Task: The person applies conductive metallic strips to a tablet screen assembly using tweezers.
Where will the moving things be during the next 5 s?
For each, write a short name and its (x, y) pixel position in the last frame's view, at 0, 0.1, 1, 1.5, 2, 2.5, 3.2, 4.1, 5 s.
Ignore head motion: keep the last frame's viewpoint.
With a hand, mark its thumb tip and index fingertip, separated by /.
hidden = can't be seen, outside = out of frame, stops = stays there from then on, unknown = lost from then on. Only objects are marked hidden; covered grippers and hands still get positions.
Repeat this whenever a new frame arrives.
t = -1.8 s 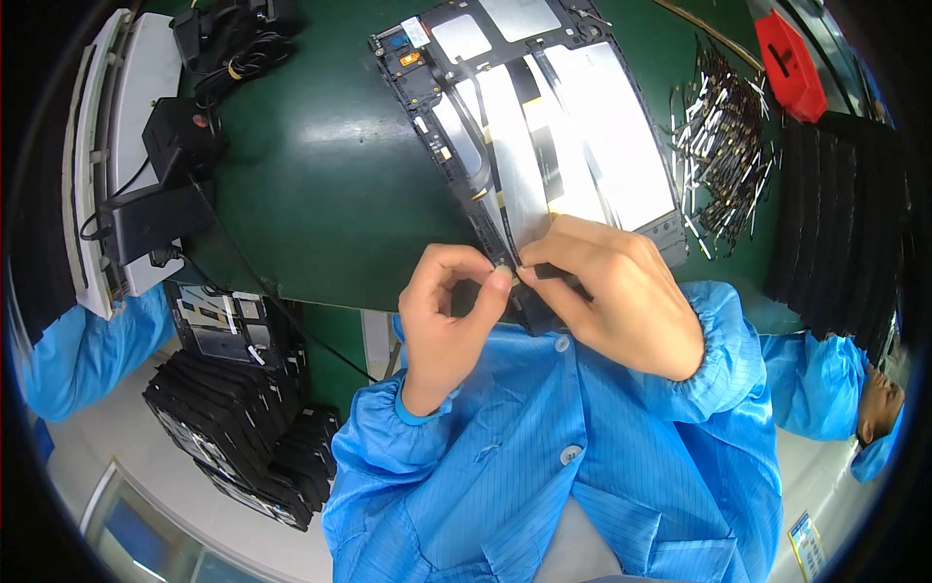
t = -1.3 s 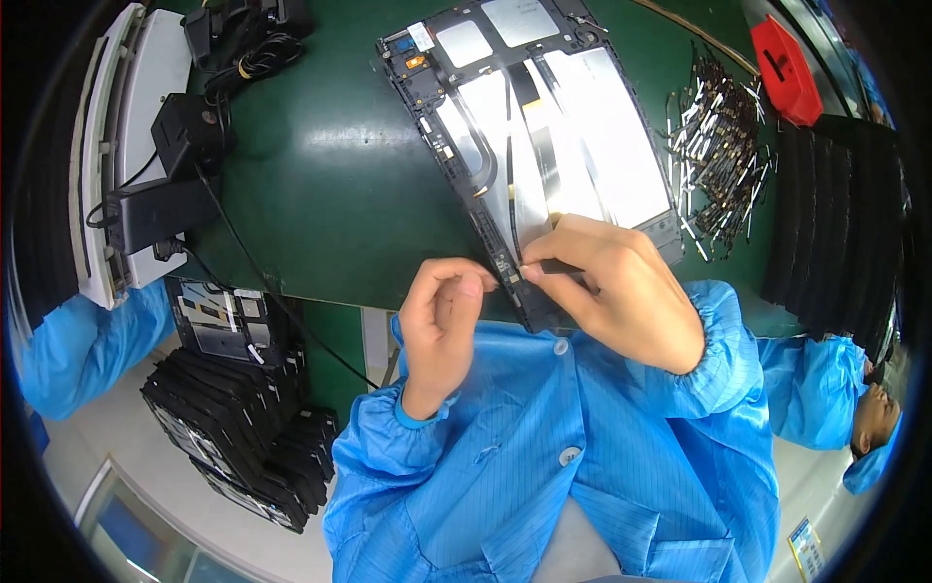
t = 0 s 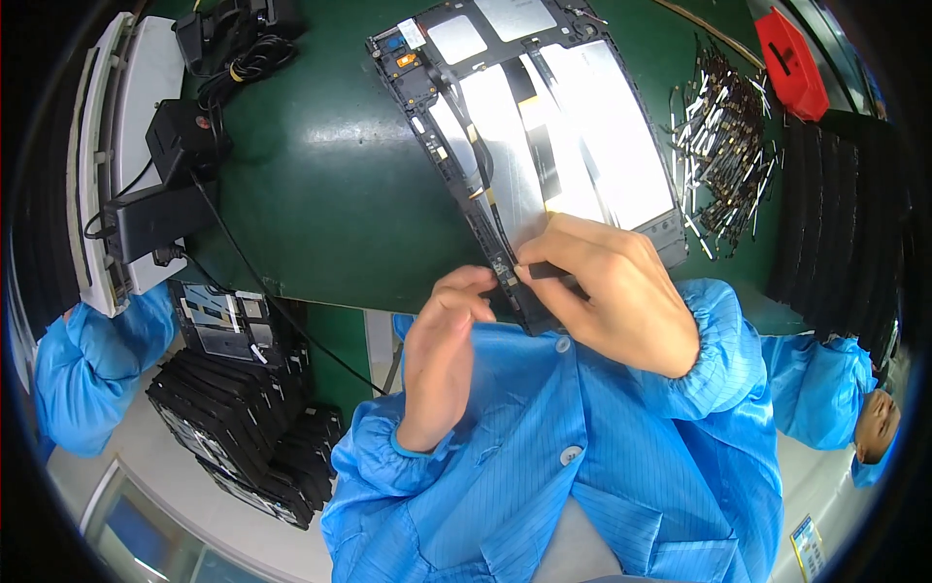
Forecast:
thin black flex cable strip: (489, 189) (486, 190) (492, 184) (497, 357) (513, 349) (588, 349) (490, 245) (490, 212) (522, 176)
black tweezers: (548, 270) (544, 271) (554, 265) (579, 292) (609, 323) hidden hidden hidden hidden
left hand: (459, 312)/(488, 318) (472, 302)/(490, 302) (498, 278)/(483, 260) (475, 296)/(488, 292) (513, 334)/(507, 306) (510, 295)/(529, 272) (497, 240)/(488, 223) (511, 225)/(503, 211) (518, 196)/(517, 182)
right hand: (544, 279)/(542, 267) (543, 280)/(541, 268) (544, 272)/(540, 261) (513, 319)/(515, 297) (535, 322)/(531, 298) (661, 249)/(663, 224) (672, 255)/(661, 230) (575, 296)/(554, 263) (571, 302)/(546, 265)

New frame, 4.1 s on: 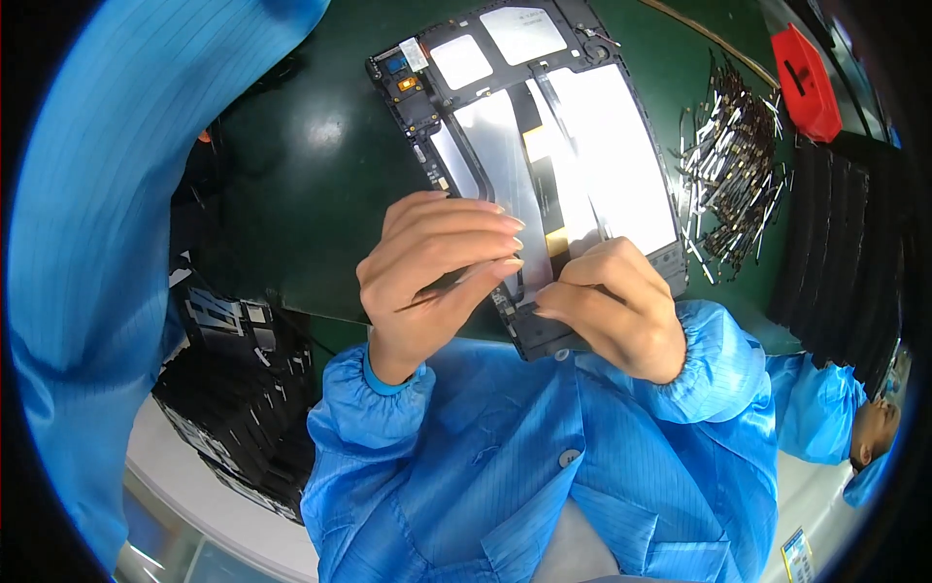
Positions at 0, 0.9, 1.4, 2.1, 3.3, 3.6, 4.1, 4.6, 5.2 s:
tablet screen assembly: (539, 168) (542, 164) (546, 165) (542, 162) (539, 159) (537, 171) (550, 125) outside outside
thin black flex cable strip: (488, 268) (523, 228) (501, 206) (506, 197) (532, 200) (548, 167) stops
black tweezers: hidden hidden hidden hidden hidden hidden (692, 259) (763, 213) (758, 277)
left hand: (512, 255)/(504, 245) (520, 226)/(519, 214) (520, 207)/(520, 205) (523, 210)/(518, 204) (500, 198)/(463, 116) (479, 307)/(439, 249) (459, 310)/(396, 230) (374, 119)/(348, 53) outside
right hand: (573, 324)/(553, 294) (568, 329)/(545, 293) (571, 330)/(548, 295) (566, 325)/(550, 303) (527, 369)/(534, 287) (631, 241)/(658, 175) (659, 288)/(659, 185) (730, 184)/(723, 152) (743, 243)/(740, 234)

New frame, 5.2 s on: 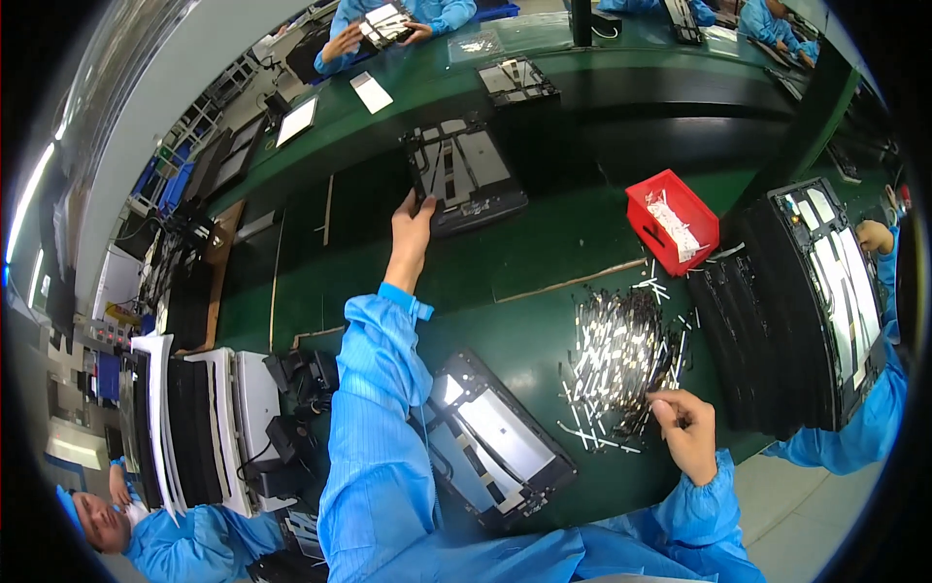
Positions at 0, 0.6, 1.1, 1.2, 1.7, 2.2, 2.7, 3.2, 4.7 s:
black tweezers: (680, 421) (677, 457) (676, 455) (675, 457) (679, 454) (680, 453) (676, 456) hidden hidden
left hand: (433, 195)/(424, 183) (428, 174)/(406, 117) (401, 192)/(380, 151) (388, 220)/(364, 193) (386, 235)/(360, 219) (388, 230)/(377, 189) (398, 183)/(386, 145) (401, 222)/(389, 215) (400, 223)/(389, 216)
right hand: (653, 408)/(650, 403) (669, 436)/(670, 433) (669, 434)/(669, 432) (668, 434)/(668, 432) (669, 431)/(670, 430) (672, 431)/(671, 431) (668, 433)/(668, 434) (709, 422)/(688, 420) (699, 418)/(681, 423)

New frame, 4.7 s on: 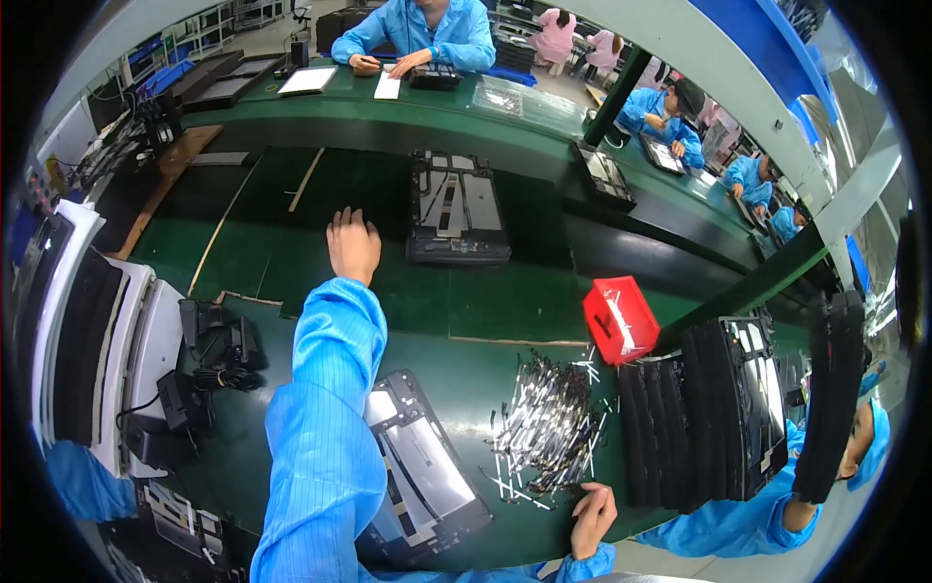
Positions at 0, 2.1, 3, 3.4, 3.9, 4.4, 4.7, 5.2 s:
tablet screen assembly: hidden hidden (355, 37) (355, 37) (355, 37) (355, 118) (343, 146) (292, 145)
left hand: (366, 224)/(357, 213) (454, 157)/(424, 113) (423, 158)/(377, 145) (351, 129)/(334, 78) (340, 136)/(326, 87) (354, 169)/(345, 129) (330, 151)/(324, 171) (247, 162)/(252, 163)

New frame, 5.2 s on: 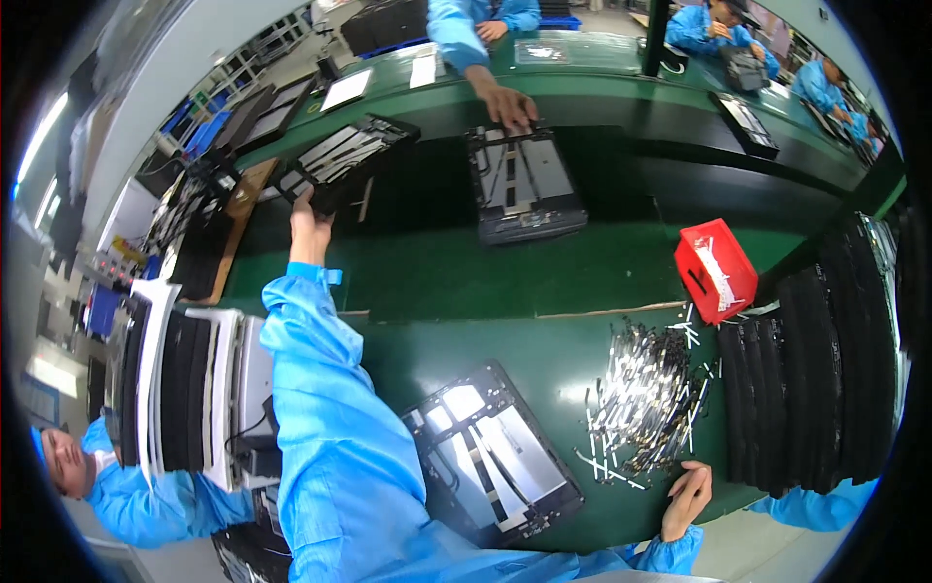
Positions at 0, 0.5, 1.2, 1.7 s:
tablet screen assembly: (344, 159) (444, 377) (483, 452) (476, 452)
left hand: (307, 186)/(313, 186) (325, 321)/(349, 307) (385, 399)/(386, 376) (474, 521)/(465, 501)
right hand: (704, 467)/(681, 469) (718, 460)/(697, 455) (697, 461)/(678, 457) (483, 433)/(473, 407)

